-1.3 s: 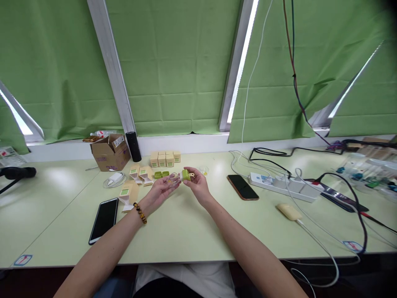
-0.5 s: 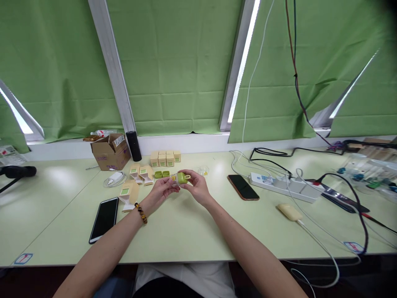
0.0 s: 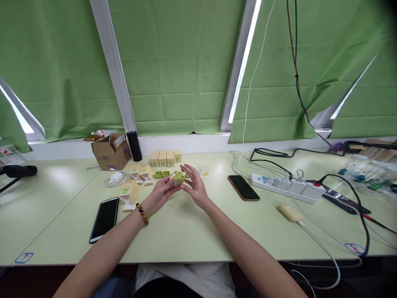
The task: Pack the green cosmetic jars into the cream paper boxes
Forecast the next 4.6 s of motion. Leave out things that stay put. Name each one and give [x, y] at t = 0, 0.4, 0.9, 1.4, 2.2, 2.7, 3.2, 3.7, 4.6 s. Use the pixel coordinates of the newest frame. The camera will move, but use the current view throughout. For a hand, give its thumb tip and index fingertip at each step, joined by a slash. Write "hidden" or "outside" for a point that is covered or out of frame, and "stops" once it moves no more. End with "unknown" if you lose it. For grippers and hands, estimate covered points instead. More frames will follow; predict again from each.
green cosmetic jar: [179, 178] [176, 178] [176, 178] [177, 179] [177, 179] [179, 179] [177, 179] [177, 180] [180, 191]
left hand: [173, 179]/[178, 179] [176, 183]/[177, 178] [175, 184]/[175, 174] [175, 184]/[175, 173] [176, 187]/[175, 174] [174, 185]/[174, 175] [173, 185]/[174, 176] [178, 188]/[174, 171] [181, 199]/[182, 185]
right hand: [181, 184]/[185, 166] [180, 185]/[180, 174] [179, 185]/[181, 174] [177, 185]/[180, 173] [181, 183]/[180, 172] [183, 180]/[182, 176] [180, 186]/[178, 173] [181, 183]/[182, 174] [190, 186]/[189, 175]

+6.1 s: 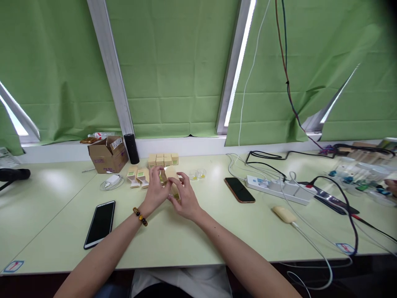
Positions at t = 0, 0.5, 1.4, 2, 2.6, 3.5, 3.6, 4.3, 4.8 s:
cream paper box: [163, 176] [175, 175] [174, 179] [177, 186] [175, 192] [167, 177] [167, 177] [171, 179] [171, 180]
left hand: [171, 179]/[165, 169] [173, 184]/[168, 172] [171, 184]/[163, 174] [169, 191]/[169, 182] [170, 197]/[168, 198] [167, 184]/[156, 167] [166, 182]/[159, 168] [168, 186]/[168, 172] [169, 185]/[168, 174]
right hand: [169, 196]/[168, 179] [181, 183]/[185, 171] [181, 183]/[185, 174] [176, 192]/[183, 178] [180, 190]/[184, 186] [177, 190]/[181, 173] [177, 190]/[179, 173] stops

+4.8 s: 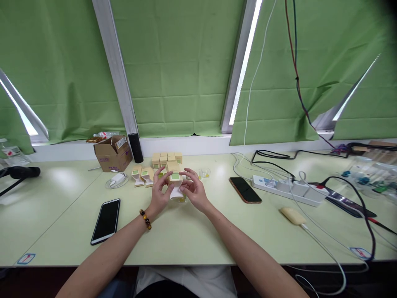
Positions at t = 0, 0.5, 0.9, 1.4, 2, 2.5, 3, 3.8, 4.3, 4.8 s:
cream paper box: [176, 179] [179, 177] [177, 177] [174, 177] [176, 175] [175, 177] [176, 175] [167, 180] [170, 182] [170, 185]
left hand: [173, 184]/[172, 173] [176, 190]/[173, 171] [178, 190]/[173, 173] [173, 184]/[168, 174] [174, 184]/[172, 173] [175, 184]/[174, 175] [170, 181]/[167, 169] [166, 181]/[162, 168] [173, 186]/[164, 170] [168, 186]/[168, 175]
right hand: [180, 187]/[181, 174] [182, 182]/[184, 173] [182, 183]/[183, 173] [179, 187]/[180, 176] [180, 185]/[181, 175] [180, 184]/[180, 176] [183, 183]/[181, 174] [190, 189]/[185, 180] [189, 200]/[182, 185] [185, 202]/[181, 187]

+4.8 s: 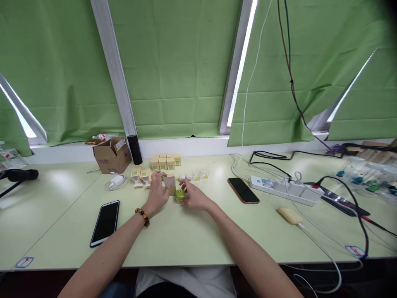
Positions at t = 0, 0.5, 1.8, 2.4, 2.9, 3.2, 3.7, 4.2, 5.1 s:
green cosmetic jar: [181, 195] [183, 182] [177, 191] [177, 193] [178, 193] hidden hidden hidden hidden
cream paper box: [169, 186] [171, 187] [177, 197] stops
left hand: [167, 187]/[167, 177] [167, 181]/[168, 174] [170, 191]/[175, 177] [171, 189]/[175, 178] [175, 189]/[174, 179] [174, 189]/[171, 179] [173, 190]/[174, 188] [172, 192]/[175, 190] [173, 197]/[175, 198]
right hand: [184, 203]/[180, 188] [183, 187]/[184, 181] [182, 188]/[178, 190] [182, 185]/[179, 184] [184, 188]/[186, 179] [181, 189]/[183, 180] [183, 189]/[181, 183] [183, 192]/[182, 191] [183, 197]/[182, 199]

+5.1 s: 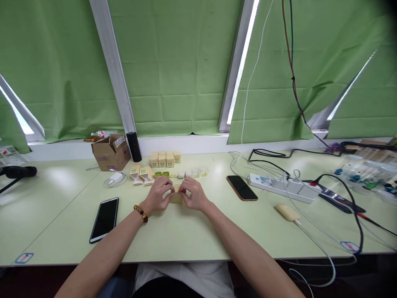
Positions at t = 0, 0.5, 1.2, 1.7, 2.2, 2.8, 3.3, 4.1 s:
cream paper box: [176, 197] [176, 191] [177, 184] [179, 184] [179, 184] [179, 183] [181, 159] [181, 161]
left hand: [172, 194]/[174, 195] [169, 191]/[173, 178] [166, 189]/[169, 182] [164, 190]/[168, 185] [167, 189]/[171, 189] [167, 188]/[169, 189] [168, 189]/[170, 190] [169, 191]/[172, 192]
right hand: [182, 194]/[181, 196] [183, 194]/[183, 187] [186, 189]/[191, 190] [191, 185]/[191, 187] [191, 188]/[191, 187] [182, 189]/[182, 176] [186, 164]/[185, 157] [183, 167]/[183, 168]

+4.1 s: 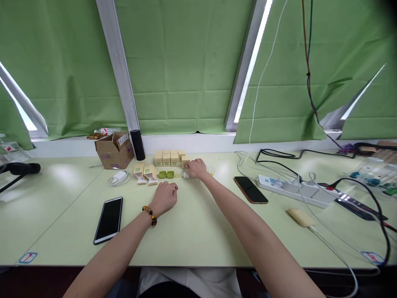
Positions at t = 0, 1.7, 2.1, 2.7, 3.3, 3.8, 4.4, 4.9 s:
green cosmetic jar: [162, 175] [162, 175] [163, 173] [181, 183] [180, 185] [180, 184] [167, 175] [166, 175]
left hand: [173, 191]/[177, 192] [163, 177]/[162, 172] [166, 174]/[164, 172] [180, 188]/[180, 177] [182, 191]/[179, 181] [180, 192]/[182, 175] [163, 173]/[165, 175] [161, 171]/[166, 173]
right hand: [188, 166]/[187, 168] [185, 195]/[186, 197] [185, 195]/[185, 196] [183, 190]/[185, 189] [184, 193]/[183, 179] [183, 184]/[181, 182] [188, 180]/[184, 180] [183, 177]/[178, 175]

